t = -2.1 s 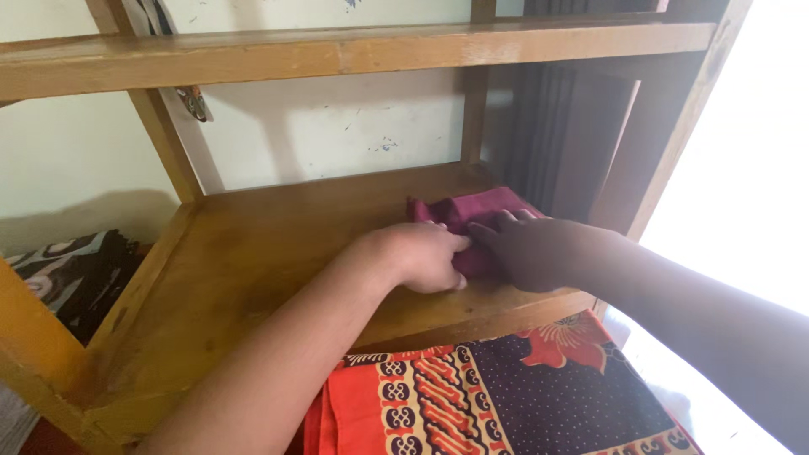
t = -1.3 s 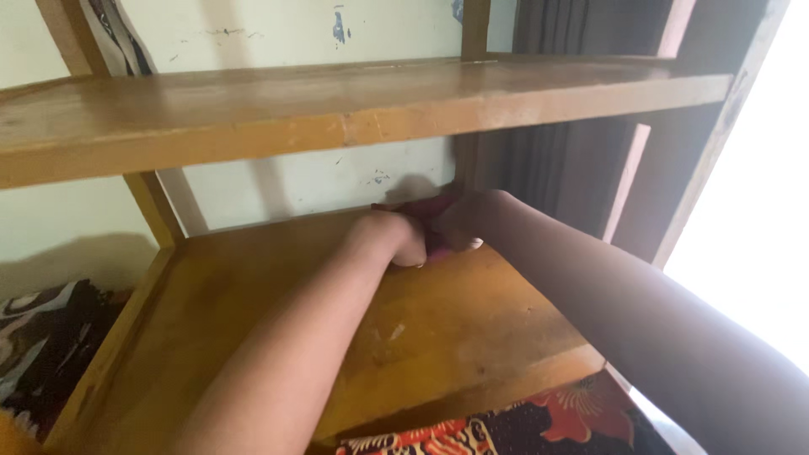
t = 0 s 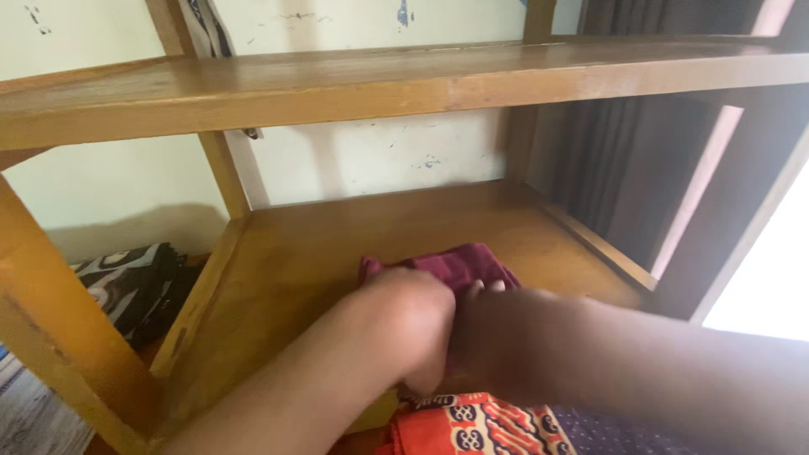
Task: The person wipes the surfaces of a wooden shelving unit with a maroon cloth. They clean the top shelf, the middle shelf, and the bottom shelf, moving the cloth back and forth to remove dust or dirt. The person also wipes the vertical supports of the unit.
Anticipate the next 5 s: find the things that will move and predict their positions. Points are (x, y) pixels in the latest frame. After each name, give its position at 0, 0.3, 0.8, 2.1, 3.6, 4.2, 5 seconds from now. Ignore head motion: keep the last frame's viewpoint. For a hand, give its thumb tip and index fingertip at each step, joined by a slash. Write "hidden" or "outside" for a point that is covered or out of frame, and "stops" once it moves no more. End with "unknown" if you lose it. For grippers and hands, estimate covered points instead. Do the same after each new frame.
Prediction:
maroon cloth: (445, 273) (433, 256) (403, 200) (356, 243) (302, 307) (291, 265) (516, 249)
left hand: (409, 375)/(407, 353) (401, 336)/(395, 312) (402, 248)/(397, 231) (359, 305)/(354, 295) unknown
right hand: (491, 317)/(464, 312) (484, 299)/(457, 305) (451, 221)/(417, 219) (419, 292)/(406, 292) (390, 385)/(325, 353) (333, 333)/(324, 302) (567, 291)/(521, 261)

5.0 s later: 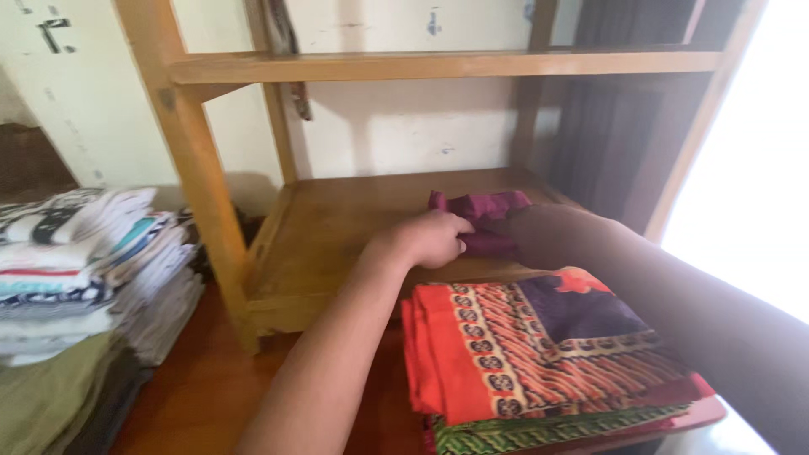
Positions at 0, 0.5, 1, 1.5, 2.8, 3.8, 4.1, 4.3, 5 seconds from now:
maroon cloth: (482, 219) (485, 220) (478, 225) (550, 198) (433, 154) (515, 6) (387, 153) (288, 280) (775, 445)
left hand: (459, 249)/(470, 237) (466, 264)/(477, 236) (521, 375)/(509, 306) (502, 388)/(503, 324) (400, 168)/(416, 130) unknown
right hand: (522, 251)/(489, 231) (524, 253)/(509, 233) (534, 269)/(510, 239) (622, 237)/(599, 207) (506, 196)/(451, 133) (715, 55)/(591, 118) (550, 143)/(493, 196) (440, 248)/(437, 274) outside

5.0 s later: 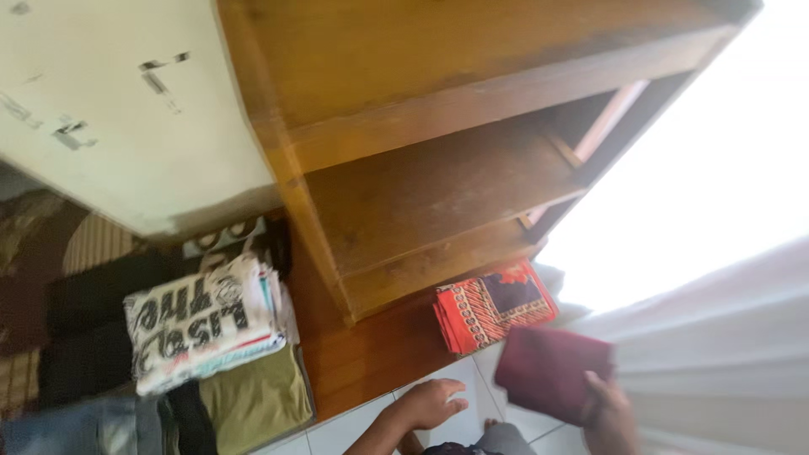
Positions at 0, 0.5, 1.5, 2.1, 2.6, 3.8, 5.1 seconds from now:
maroon cloth: (552, 373) (648, 371) (634, 366) (611, 363) (601, 357) (702, 417) (693, 358)
left hand: (472, 402)/(472, 375) (605, 388)/(601, 362) (623, 356)/(627, 349) (601, 347)/(607, 344) (603, 383)/(600, 364) (699, 406)/(687, 386) (660, 332)/(711, 302)
right hand: (587, 375)/(583, 360) (667, 385)/(675, 363) (659, 363)/(662, 343) (623, 373)/(624, 333) (617, 399)/(606, 349) (740, 436)/(648, 396) (703, 358)/(660, 343)

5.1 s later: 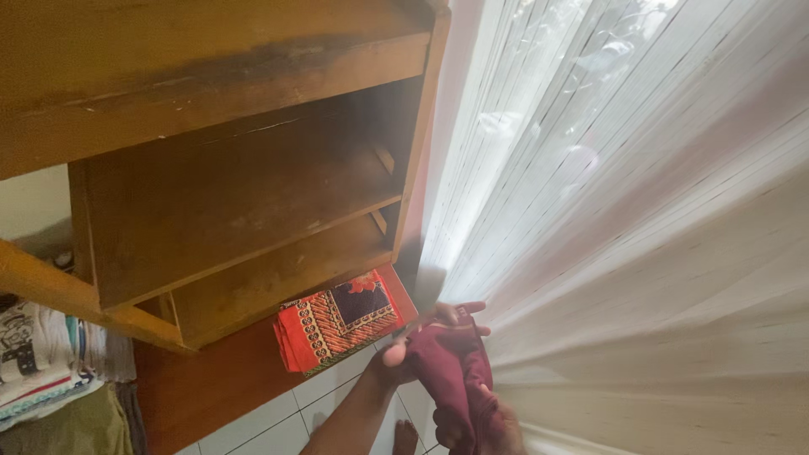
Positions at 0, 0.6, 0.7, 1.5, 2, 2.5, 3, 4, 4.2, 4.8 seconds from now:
maroon cloth: (451, 377) (456, 346) (452, 338) (447, 335) (445, 334) (444, 351) (469, 315) (450, 321) (434, 318) (434, 314)
left hand: (385, 358)/(455, 321) (483, 315)/(474, 304) (475, 305)/(468, 299) (457, 258)/(452, 257) (440, 324)/(418, 297) (444, 335)/(432, 318) (478, 337)/(475, 296) (439, 320)/(448, 308) (424, 318)/(433, 301) (424, 304)/(434, 296)
right hand: (477, 374)/(455, 359) (437, 377)/(441, 348) (428, 359)/(436, 338) (423, 285)/(445, 266) (443, 347)/(456, 331) (456, 366)/(457, 341) (472, 337)/(473, 320) (439, 354)/(447, 311) (445, 355)/(453, 311) (472, 330)/(487, 317)

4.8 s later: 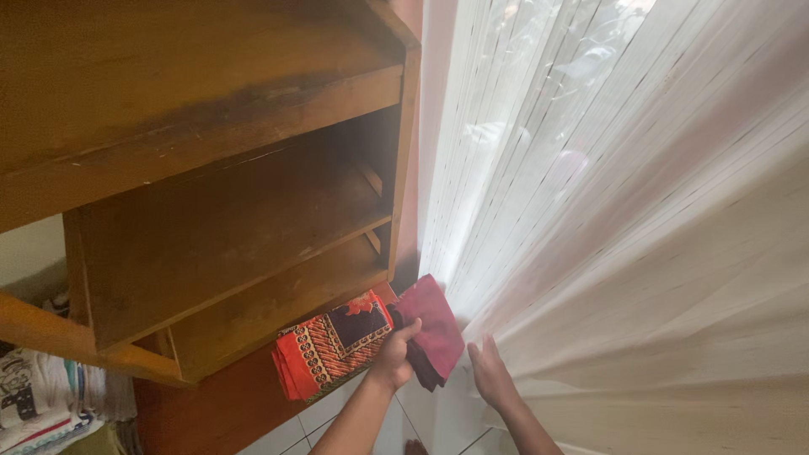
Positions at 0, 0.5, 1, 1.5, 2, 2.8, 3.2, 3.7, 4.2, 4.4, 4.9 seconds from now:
maroon cloth: (430, 329) (421, 339) (354, 329) (305, 387) (336, 331) outside outside outside outside outside outside
left hand: (419, 319)/(429, 310) (418, 327)/(425, 321) (373, 360)/(355, 314) (301, 409)/(250, 367) outside/(153, 436) outside outside outside outside outside outside
right hand: (469, 342)/(484, 327) (450, 362)/(457, 347) (363, 375)/(366, 321) (337, 390)/(317, 365) (357, 344)/(350, 313) outside outside outside (14, 41)/outside (15, 66)/outside outside

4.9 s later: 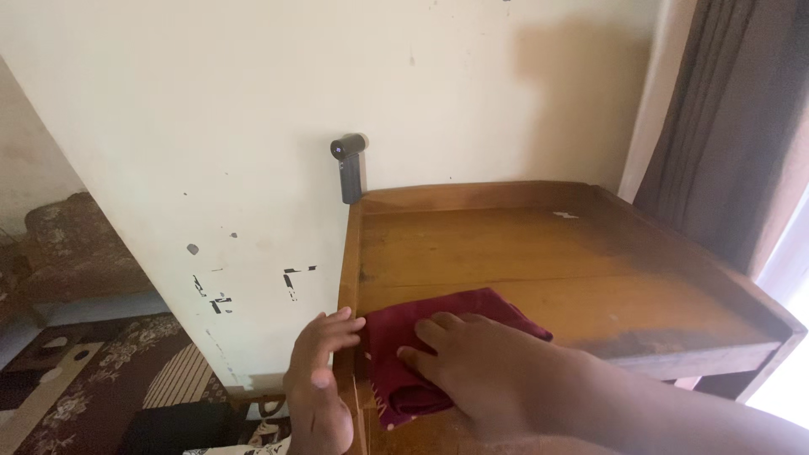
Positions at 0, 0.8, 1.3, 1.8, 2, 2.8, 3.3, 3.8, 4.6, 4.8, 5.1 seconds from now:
maroon cloth: (436, 344) (383, 225) (418, 224) (521, 236) (520, 271) (507, 248) (565, 204) (586, 230) (548, 349) (489, 360) (411, 409)
left hand: (315, 364)/(357, 339) (346, 347)/(367, 318) (338, 340)/(356, 325) (334, 343)/(356, 327) (329, 345)/(352, 326) (480, 330)/(445, 299) (465, 326)/(433, 296) (462, 327)/(432, 294) (394, 394)/(391, 362) (289, 392)/(318, 351) (286, 414)/(342, 351)
right hand: (458, 409)/(409, 352) (401, 237)/(367, 224) (427, 238)/(401, 222) (513, 251)/(492, 246) (524, 310)/(480, 281) (519, 282)/(481, 260) (584, 218)/(552, 206) (589, 234)/(569, 213) (523, 424)/(515, 328) (449, 437)/(444, 338) outside/(363, 407)

